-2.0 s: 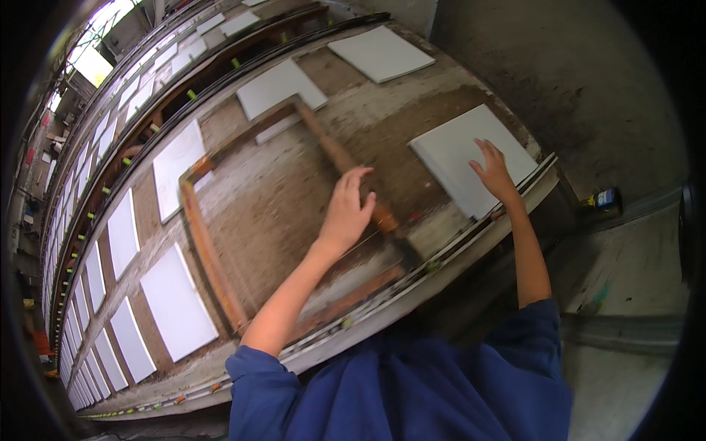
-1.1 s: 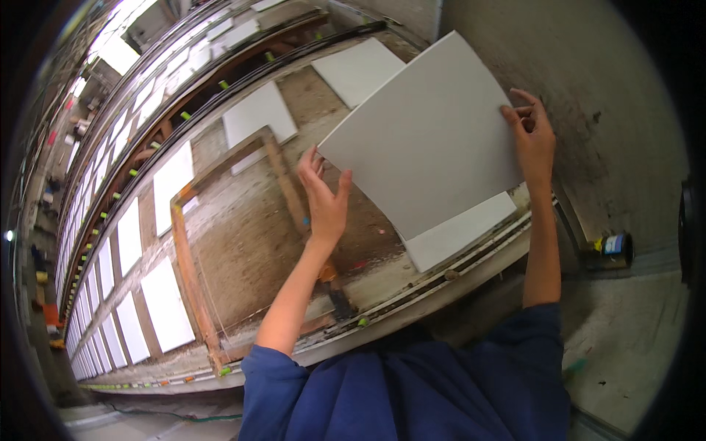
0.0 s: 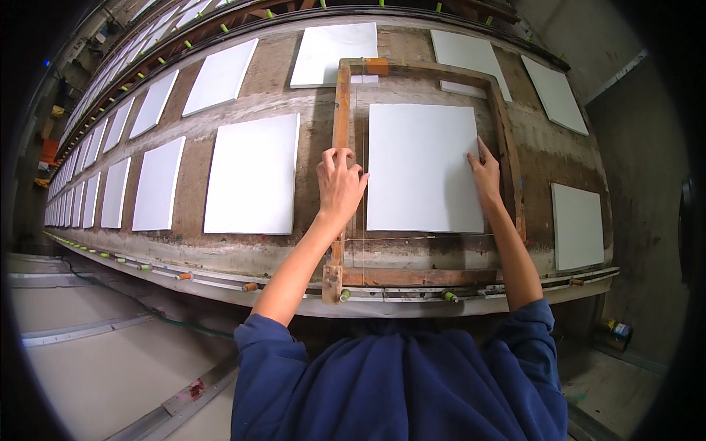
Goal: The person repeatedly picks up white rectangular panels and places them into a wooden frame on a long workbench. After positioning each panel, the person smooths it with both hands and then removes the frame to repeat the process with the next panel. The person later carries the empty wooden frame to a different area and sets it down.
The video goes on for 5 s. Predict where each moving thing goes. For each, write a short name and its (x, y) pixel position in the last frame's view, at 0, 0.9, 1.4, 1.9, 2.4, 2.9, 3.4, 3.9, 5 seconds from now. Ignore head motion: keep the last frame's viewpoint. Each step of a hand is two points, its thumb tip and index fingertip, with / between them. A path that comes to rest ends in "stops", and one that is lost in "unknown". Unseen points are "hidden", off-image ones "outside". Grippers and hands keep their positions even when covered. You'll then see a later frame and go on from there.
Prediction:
left hand: (365, 177)/(359, 173) (361, 182)/(359, 180) (362, 182)/(359, 183) (400, 166)/(383, 133) (414, 159)/(386, 122) (427, 219)/(414, 170) (419, 185)/(393, 146) (417, 134)/(389, 104) (345, 184)/(324, 168)
right hand: (470, 155)/(478, 139) (459, 159)/(468, 142) (460, 166)/(471, 149) (415, 180)/(407, 151) (440, 141)/(454, 124) (433, 195)/(443, 166) (440, 185)/(458, 155) (448, 122)/(462, 105) (498, 204)/(513, 173)

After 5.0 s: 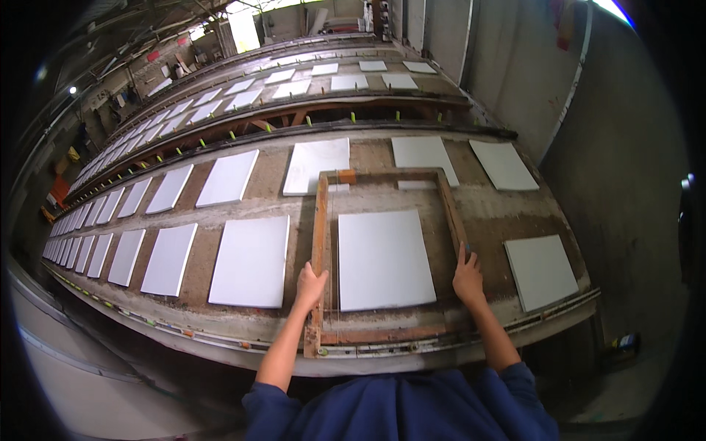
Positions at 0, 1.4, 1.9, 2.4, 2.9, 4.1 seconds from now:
wooden frame: (388, 257) (448, 244) (447, 242) (447, 242) (447, 242) (455, 244)
white rectangular panel: (542, 271) (542, 271) (534, 274) (562, 257) (571, 194) (328, 255)
left hand: (326, 271)/(310, 260) (393, 253)/(369, 238) (521, 251)/(520, 225) (535, 241)/(528, 225) (523, 207)/(507, 182) (401, 255)/(379, 235)
right hand: (458, 273)/(466, 243) (513, 258)/(522, 232) (546, 263)/(560, 246) (583, 234)/(586, 229) (611, 208)/(612, 204) (512, 251)/(518, 223)

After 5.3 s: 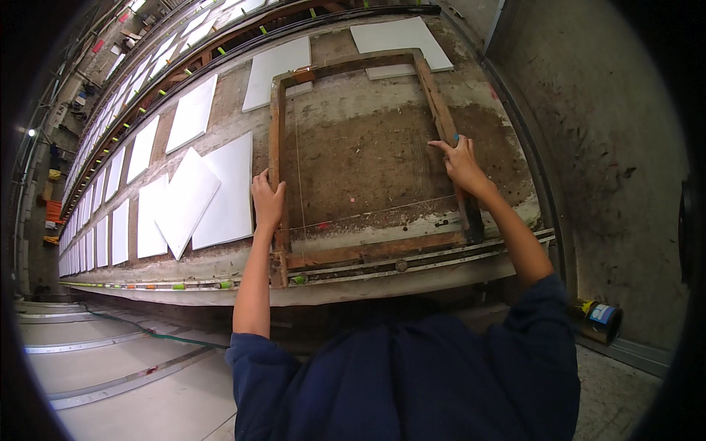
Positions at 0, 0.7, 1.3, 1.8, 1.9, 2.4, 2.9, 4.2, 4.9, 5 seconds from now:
white rectangular panel: (186, 203) (186, 203) (189, 201) (199, 160) (217, 143) (368, 128) (363, 153) (360, 160) stops
left hand: (282, 183)/(266, 169) (292, 180)/(279, 170) (189, 237)/(178, 238) (185, 205)/(179, 200) (209, 193)/(200, 186) (293, 155)/(288, 143) (308, 185)/(305, 181) (313, 190)/(309, 187) (353, 203)/(328, 176) (358, 191)/(334, 163)
right hand: (448, 160)/(432, 142) (462, 158)/(451, 137) (230, 181)/(227, 160) (241, 144)/(266, 125) (260, 134)/(286, 112) (412, 101)/(431, 91) (393, 127)/(410, 112) (389, 139)/(407, 126) (368, 192)/(363, 163) (370, 195)/(360, 166)

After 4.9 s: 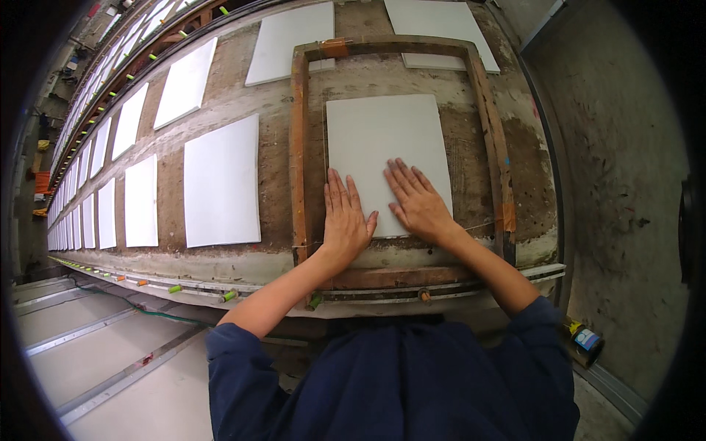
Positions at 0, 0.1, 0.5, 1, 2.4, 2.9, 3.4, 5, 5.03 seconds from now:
wooden frame: (399, 161) (399, 161) (399, 161) (399, 161) (399, 161) (399, 163) (450, 134) (505, 133) (501, 139)
left hand: (375, 211)/(349, 178) (382, 200)/(357, 164) (376, 103)/(348, 78) (394, 215)/(357, 169) (389, 197)/(374, 159) (314, 193)/(285, 161) (322, 165)/(291, 134) (448, 303)/(406, 269) (444, 309)/(402, 277)
right hand: (394, 203)/(392, 170) (395, 207)/(389, 174) (399, 96)/(405, 74) (414, 195)/(429, 162) (407, 181)/(414, 151) (491, 206)/(516, 169) (575, 182)/(570, 133) (561, 119)/(545, 73) (560, 117)/(544, 70)

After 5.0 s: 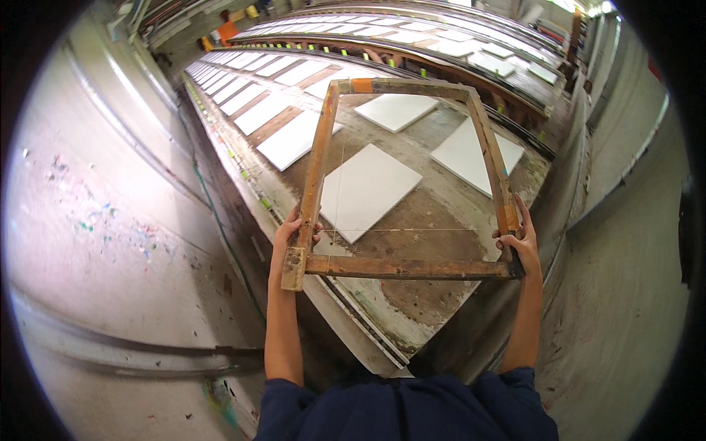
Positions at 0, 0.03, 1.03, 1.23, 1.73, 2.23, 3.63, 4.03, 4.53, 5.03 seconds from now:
wooden frame: (406, 180) (400, 180) (361, 172) (385, 149) (414, 119) (417, 108) (467, 77) (477, 70) (469, 83) (456, 86)
left hand: (297, 218)/(306, 202) (294, 222)/(302, 205) (292, 258)/(280, 232) (322, 229)/(302, 208) (380, 199)/(360, 190) (388, 191)/(374, 180) (474, 134)/(458, 127) (488, 120)/(472, 113) (479, 134)/(463, 128) (473, 137)/(458, 132)
right hand: (502, 234)/(516, 195) (500, 230)/(513, 191) (464, 168)/(453, 130) (479, 160)/(469, 126) (504, 134)/(493, 101) (505, 117)/(491, 81) (518, 83)/(509, 60) (521, 81)/(514, 59) (517, 88)/(506, 66) (503, 87)/(492, 65)

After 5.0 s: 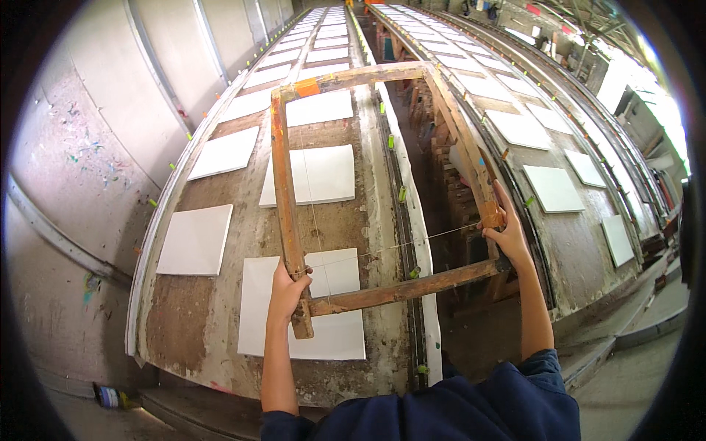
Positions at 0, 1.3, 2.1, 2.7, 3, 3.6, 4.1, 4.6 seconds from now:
wooden frame: (377, 187) (344, 221) (256, 284) (272, 169) (266, 148) (267, 112) (293, 67) (296, 61)
left hand: (308, 278)/(302, 256) (317, 335)/(296, 314) (296, 396)/(272, 388) (260, 310)/(250, 293) (238, 316)/(231, 265) (270, 259)/(267, 240) (309, 130)/(295, 146) (306, 105)/(286, 126)
right hand: (487, 233)/(497, 183) (451, 213)/(439, 167) (375, 204)/(337, 163) (365, 149)/(341, 121) (363, 143)/(345, 115) (366, 110)/(353, 82) (361, 83)/(354, 64) (357, 75)/(351, 59)

